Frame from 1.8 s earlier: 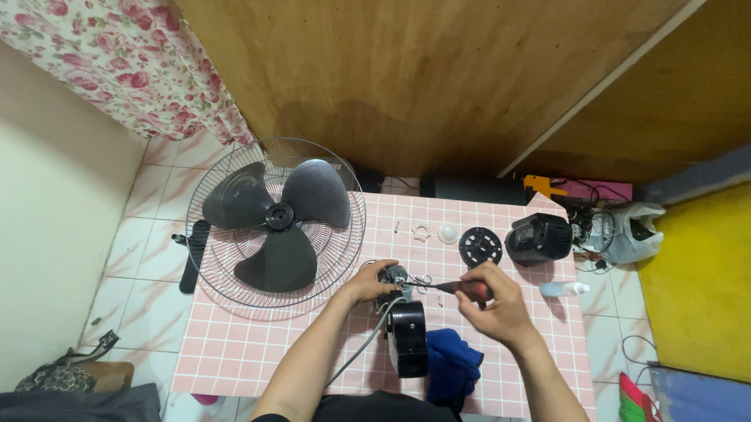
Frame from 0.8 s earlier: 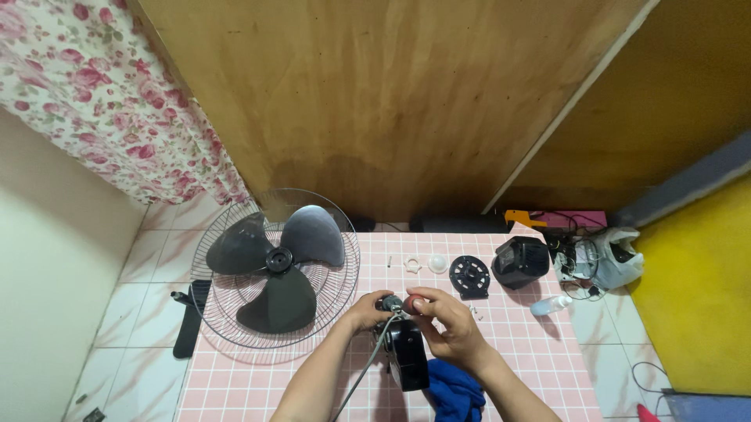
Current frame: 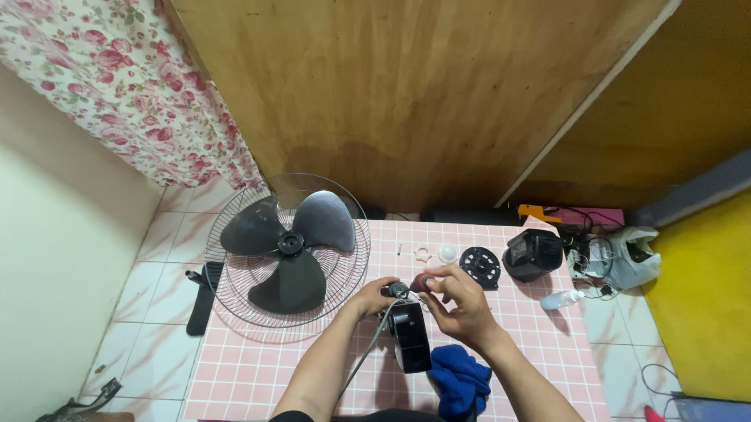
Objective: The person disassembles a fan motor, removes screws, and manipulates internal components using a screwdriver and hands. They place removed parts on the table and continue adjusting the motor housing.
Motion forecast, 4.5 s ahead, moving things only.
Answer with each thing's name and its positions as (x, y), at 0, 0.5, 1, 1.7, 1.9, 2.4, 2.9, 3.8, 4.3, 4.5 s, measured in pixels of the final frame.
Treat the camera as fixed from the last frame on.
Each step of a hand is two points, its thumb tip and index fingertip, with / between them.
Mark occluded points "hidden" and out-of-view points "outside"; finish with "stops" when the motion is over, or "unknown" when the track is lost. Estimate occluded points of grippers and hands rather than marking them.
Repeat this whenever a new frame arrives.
red-handled screwdriver: (419, 285) (421, 287) (419, 289) (414, 284) (411, 282) (412, 279) (417, 292) (437, 331) (442, 362) (439, 371)
fan motor with black neck housing: (406, 322) (409, 326) (410, 327) (409, 328) (409, 330) (407, 330) (408, 330) (415, 343) (415, 356) (414, 358)
left hand: (401, 303)/(400, 282) (405, 306)/(402, 286) (404, 306)/(402, 285) (402, 305)/(401, 286) (400, 306)/(399, 285) (400, 306)/(400, 285) (401, 306)/(400, 284) (405, 315)/(403, 289) (407, 324)/(407, 294) (408, 324)/(407, 293)
right hand: (423, 294)/(432, 285) (415, 298)/(432, 289) (416, 301)/(428, 289) (413, 297)/(427, 287) (418, 297)/(426, 287) (420, 293)/(420, 281) (421, 307)/(428, 294) (440, 352)/(453, 341) (450, 395)/(463, 388) (449, 400)/(462, 397)

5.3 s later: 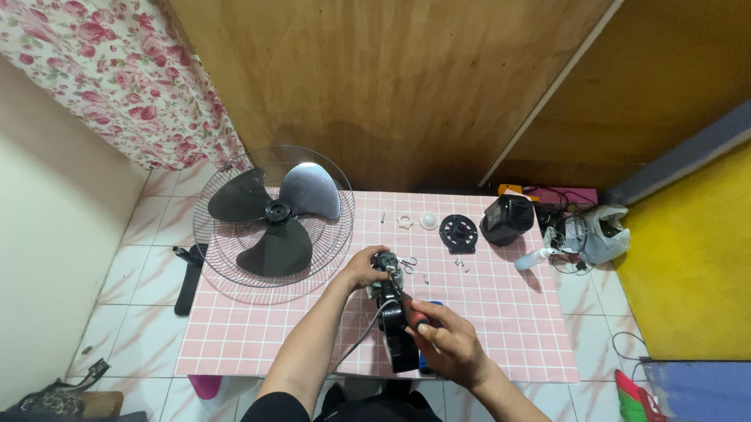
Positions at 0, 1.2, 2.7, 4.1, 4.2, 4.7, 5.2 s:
red-handled screwdriver: (406, 302) (403, 307) (459, 285) stops
left hand: (390, 279)/(390, 251) (389, 278)/(389, 251) (383, 281)/(381, 251) (376, 290)/(366, 248) (378, 288)/(362, 248) (371, 291)/(369, 286) (364, 293)/(362, 289)
right hand: (409, 332)/(424, 325) (406, 336)/(416, 328) (478, 307)/(483, 298) (378, 318)/(391, 300) (380, 319)/(395, 300) (378, 325)/(403, 298) (373, 328)/(401, 298)

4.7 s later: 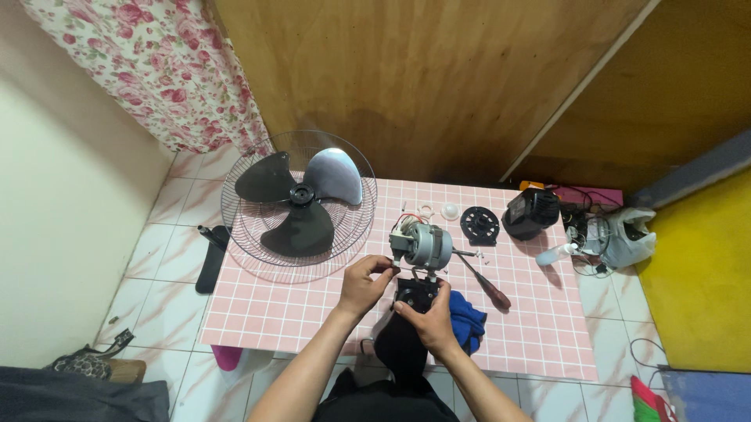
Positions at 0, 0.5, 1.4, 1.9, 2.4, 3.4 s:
fan motor with black neck housing: (414, 295) (411, 295) (408, 294) (394, 299) (386, 297) (386, 304)
left hand: (393, 271)/(390, 266) (386, 272)/(384, 268) (389, 273)/(384, 269) (388, 300)/(387, 298) (383, 298)/(384, 295) (383, 303)/(382, 306)
right hand: (398, 304)/(423, 280) (393, 307)/(421, 280) (391, 305)/(419, 281) (381, 307)/(407, 287) (375, 304)/(402, 286) (375, 309)/(405, 293)

